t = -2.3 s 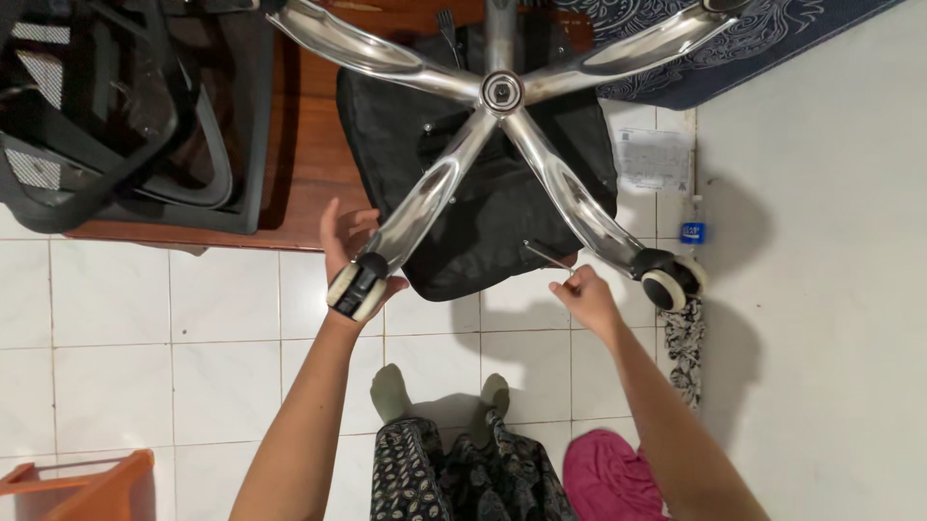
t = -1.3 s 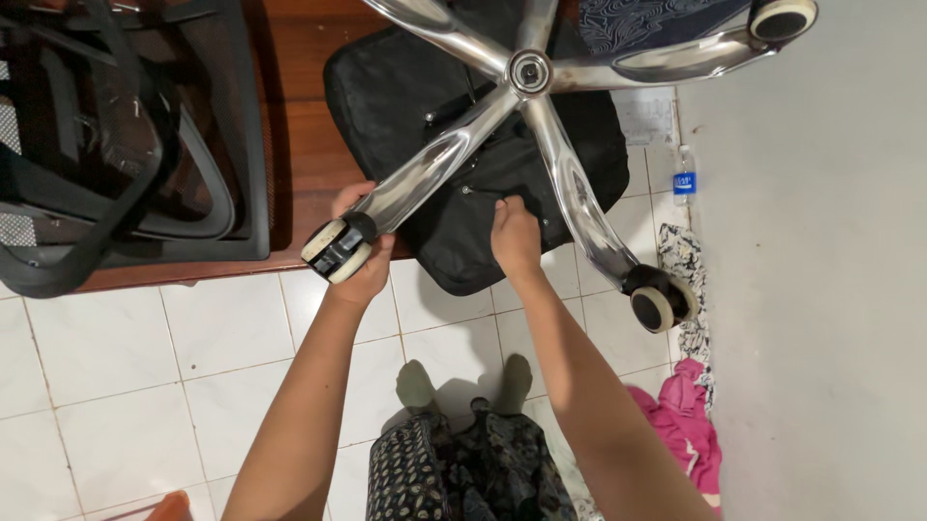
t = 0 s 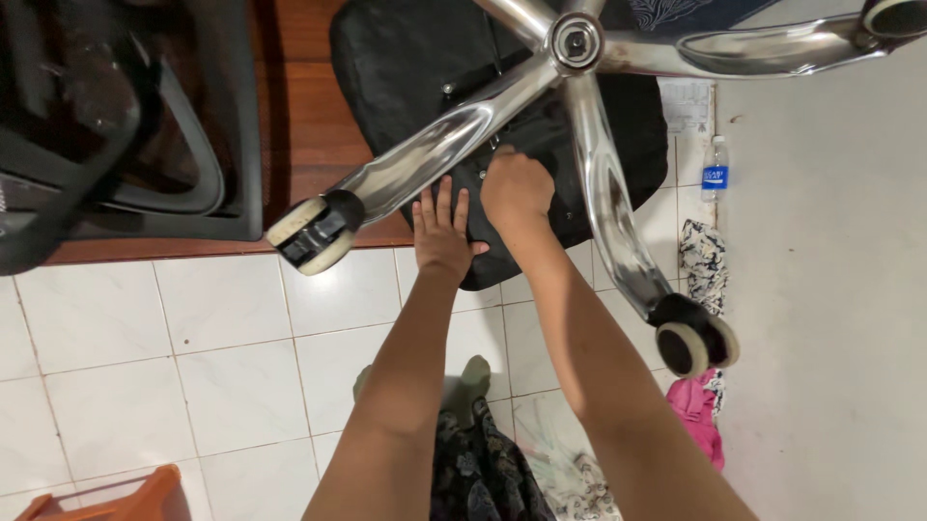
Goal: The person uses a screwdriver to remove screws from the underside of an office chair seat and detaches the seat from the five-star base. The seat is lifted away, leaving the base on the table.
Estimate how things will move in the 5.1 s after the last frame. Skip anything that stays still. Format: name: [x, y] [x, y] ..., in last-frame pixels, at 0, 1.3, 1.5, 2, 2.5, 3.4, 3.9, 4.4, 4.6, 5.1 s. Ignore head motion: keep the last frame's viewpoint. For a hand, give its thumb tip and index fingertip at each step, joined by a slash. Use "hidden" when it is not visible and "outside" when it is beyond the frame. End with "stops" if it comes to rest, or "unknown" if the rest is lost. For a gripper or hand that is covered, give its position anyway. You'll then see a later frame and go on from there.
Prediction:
thin metal screwdriver (hex key): [495, 148] [496, 167] [494, 153] [490, 150] [495, 161] [497, 162] [495, 162] [495, 145] stops
right hand: [500, 171]/[509, 166] [501, 178]/[512, 176] [504, 169]/[497, 170] [490, 145]/[493, 140] [502, 150]/[517, 149] [498, 169]/[515, 150] [514, 169]/[503, 159] [497, 156]/[494, 138] [496, 157]/[488, 145] [501, 176]/[502, 141]

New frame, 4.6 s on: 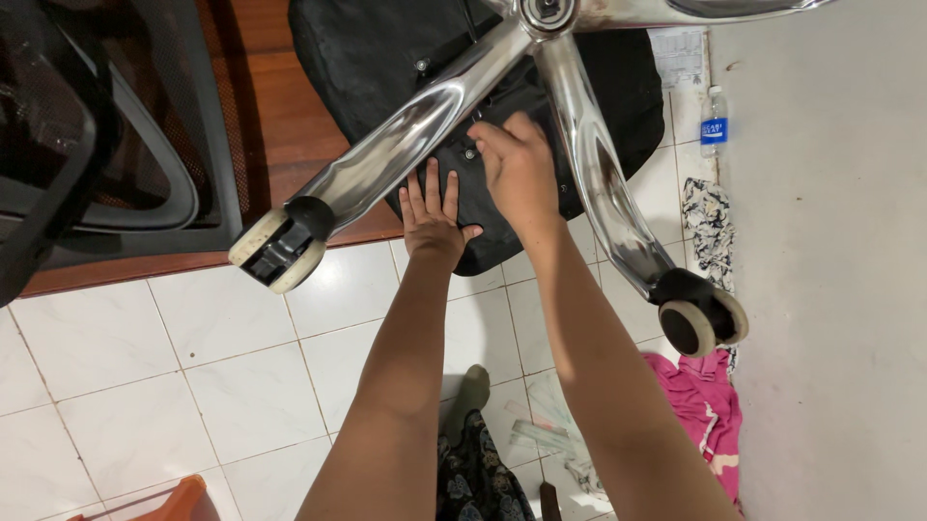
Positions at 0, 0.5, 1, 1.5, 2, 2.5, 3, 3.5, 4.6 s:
thin metal screwdriver (hex key): [479, 127] [479, 134] [484, 157] [488, 167] [491, 164] [492, 149] [485, 164] [485, 158] [485, 156]
small silver screw: [469, 153] [470, 158] [472, 167] stops
right hand: [482, 140]/[472, 128] [490, 159]/[486, 121] [489, 157]/[493, 149] [498, 163]/[491, 162] [508, 159]/[498, 149] [501, 160]/[493, 153] [488, 160]/[490, 160] [491, 158]/[493, 151] [486, 173]/[480, 169]

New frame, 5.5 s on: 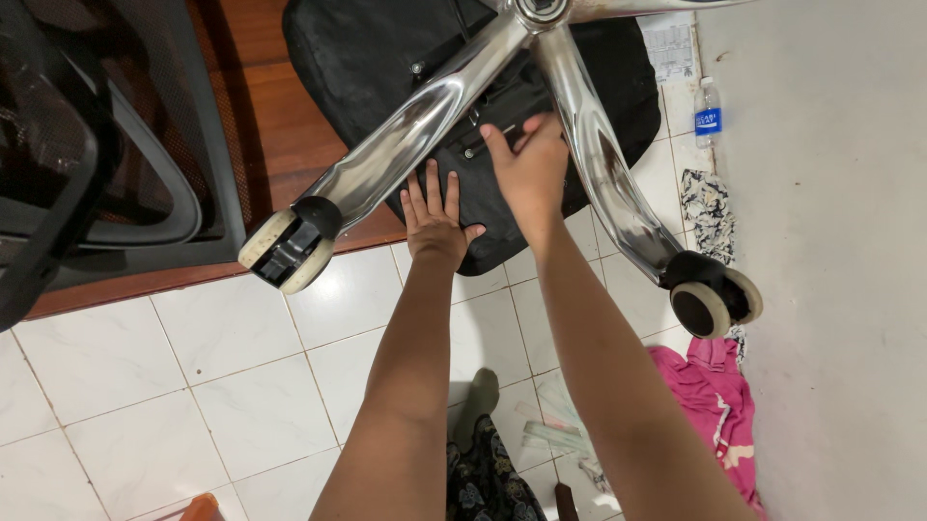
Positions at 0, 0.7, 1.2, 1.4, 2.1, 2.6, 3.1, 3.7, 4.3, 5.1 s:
thin metal screwdriver (hex key): [495, 137] [476, 141] [476, 130] [474, 130] [486, 142] [475, 127] [486, 138] [477, 144] [476, 128] [475, 130]
right hand: [489, 129]/[524, 128] [479, 151]/[467, 120] [476, 142]/[481, 138] [478, 146]/[465, 135] [495, 141]/[500, 128] [490, 142]/[471, 127] [484, 140]/[487, 118] [478, 144]/[487, 140] [471, 173]/[482, 150] [485, 132]/[477, 112]

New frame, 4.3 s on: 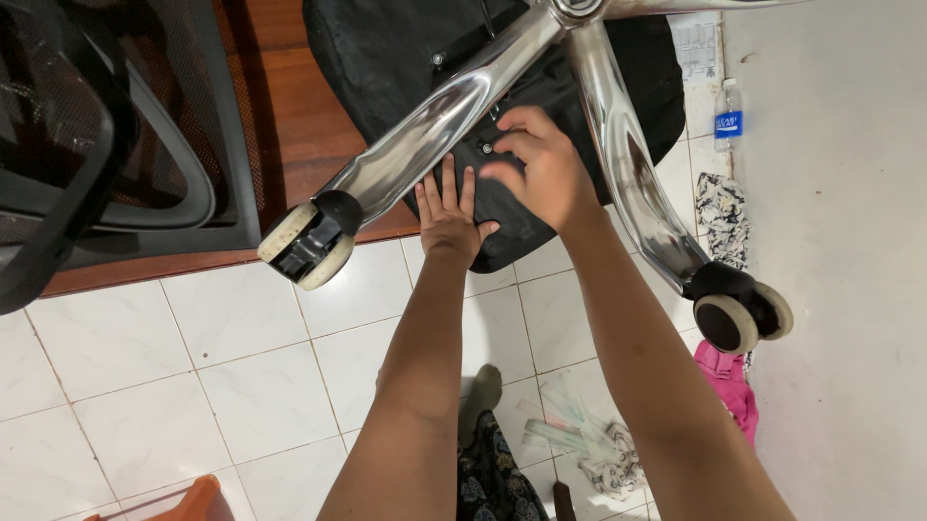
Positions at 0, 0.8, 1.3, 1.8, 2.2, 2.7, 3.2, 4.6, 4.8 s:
thin metal screwdriver (hex key): [497, 124] [495, 127] [492, 125] [497, 121] [496, 190] [494, 206] hidden outside outside
right hand: [489, 170]/[501, 148] [506, 129]/[498, 108] [494, 154]/[493, 144] [529, 132]/[509, 116] [519, 139]/[513, 130] [482, 152]/[493, 150] [489, 151]/[478, 139] unknown

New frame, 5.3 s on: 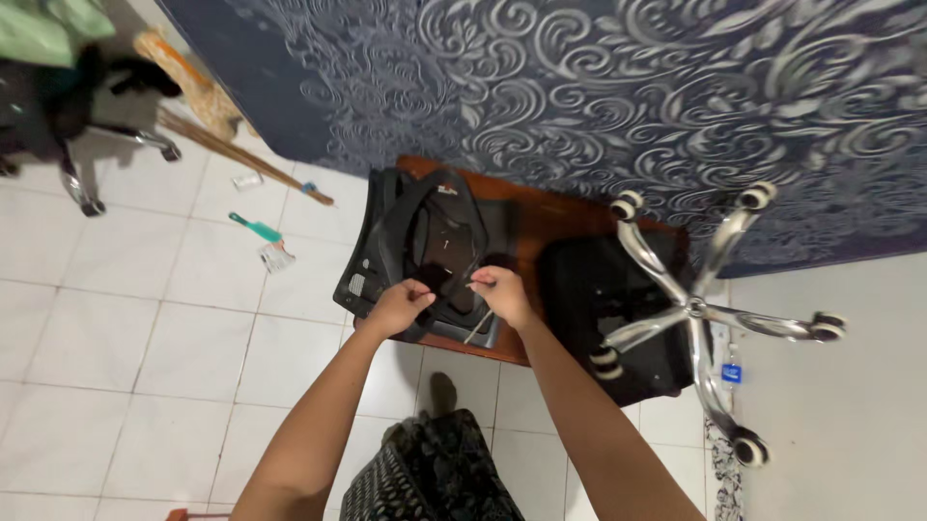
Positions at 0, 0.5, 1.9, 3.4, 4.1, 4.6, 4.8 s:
chrome five-star chair base with casters: [697, 308] [697, 308] [697, 308] [740, 303] [712, 290] [690, 290] [688, 287]
thin metal screwdriver (hex key): [479, 324] [461, 306] [596, 408] [784, 384] [799, 368] [857, 332] [891, 376]
small silver screw: [471, 284] [453, 271] hidden hidden hidden hidden hidden
left hand: [432, 298]/[425, 293] [449, 284]/[445, 281] [571, 390]/[557, 394] [664, 376]/[602, 343] [673, 444]/[610, 417] [619, 445]/[565, 419] [584, 427]/[544, 406]
right hand: [473, 286]/[475, 279] [455, 271]/[453, 266] [616, 438]/[615, 440] [785, 397]/[753, 397] [780, 390]/[777, 377] [830, 356]/[851, 351] [847, 387]/[860, 384]

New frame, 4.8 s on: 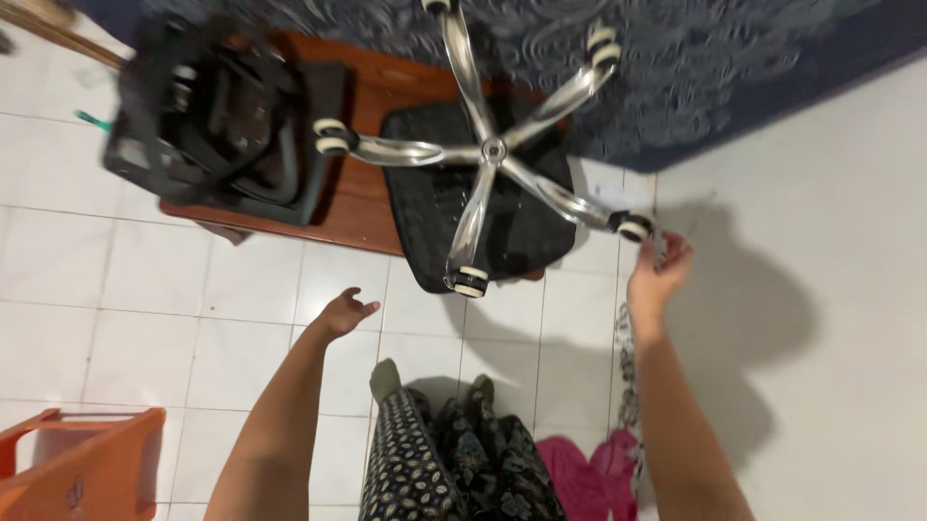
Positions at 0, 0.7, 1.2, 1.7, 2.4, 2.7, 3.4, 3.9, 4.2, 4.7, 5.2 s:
black office chair seat: [478, 195] [497, 186] [492, 188] [492, 188] [482, 175] [477, 170] [479, 173] [464, 166] stops
chrome five-star chair base with casters: [492, 151] [531, 123] [526, 143] [527, 147] [501, 141] [490, 135] stops
thin metal screwdriver (hex key): [690, 229] hidden hidden [534, 218] [483, 260] [498, 254] [534, 229] [487, 238] [476, 205] [477, 201] hidden
left hand: [377, 306]/[353, 290] [433, 258]/[427, 208] [460, 287]/[441, 241] [496, 304]/[479, 267] [421, 206]/[409, 183] [413, 204]/[400, 180] [418, 209]/[400, 174] [434, 260]/[426, 223] stops
right hand: [645, 246]/[661, 243] [479, 257]/[505, 235] [516, 270]/[518, 256] [547, 258]/[565, 220] [484, 292]/[499, 279] [508, 286]/[519, 255] [565, 239]/[560, 238] [502, 251]/[505, 250] [477, 218]/[480, 226] [474, 209]/[480, 215] [466, 202]/[472, 204]

